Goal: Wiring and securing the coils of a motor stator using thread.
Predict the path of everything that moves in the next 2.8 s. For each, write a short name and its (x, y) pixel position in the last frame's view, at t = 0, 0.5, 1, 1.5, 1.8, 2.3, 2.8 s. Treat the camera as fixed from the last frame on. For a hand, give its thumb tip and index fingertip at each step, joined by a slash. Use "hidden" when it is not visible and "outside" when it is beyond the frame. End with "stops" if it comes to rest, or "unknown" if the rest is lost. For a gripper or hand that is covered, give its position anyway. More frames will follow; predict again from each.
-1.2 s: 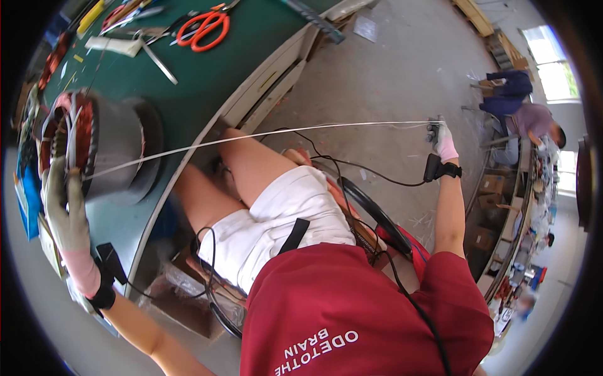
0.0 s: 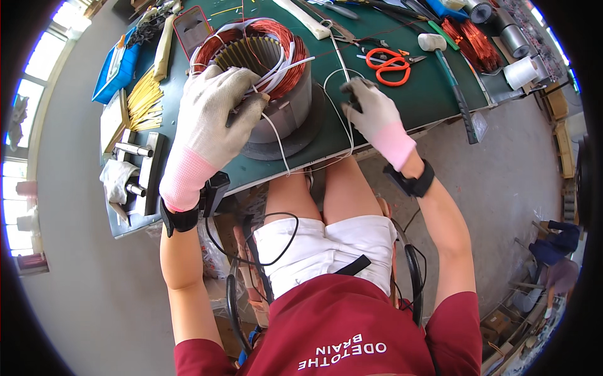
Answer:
white lacing thread: (325, 165) (319, 172) (323, 175) (313, 182) (307, 154) (294, 140) (245, 147)
thin lacing needle: hidden hidden (324, 89) (303, 117) (281, 92) (231, 39) hidden
left hand: (252, 100)/(254, 84) (255, 98)/(251, 87) (255, 95)/(249, 87) (250, 99)/(250, 81) (256, 106)/(257, 83) (249, 101)/(201, 24) (256, 95)/(202, 17)
right hand: (344, 106)/(348, 95) (328, 90)/(332, 84) (336, 101)/(344, 93) (325, 135)/(330, 139) (296, 108)/(306, 95) (315, 67)/(275, 18) (243, 35)/(216, 20)

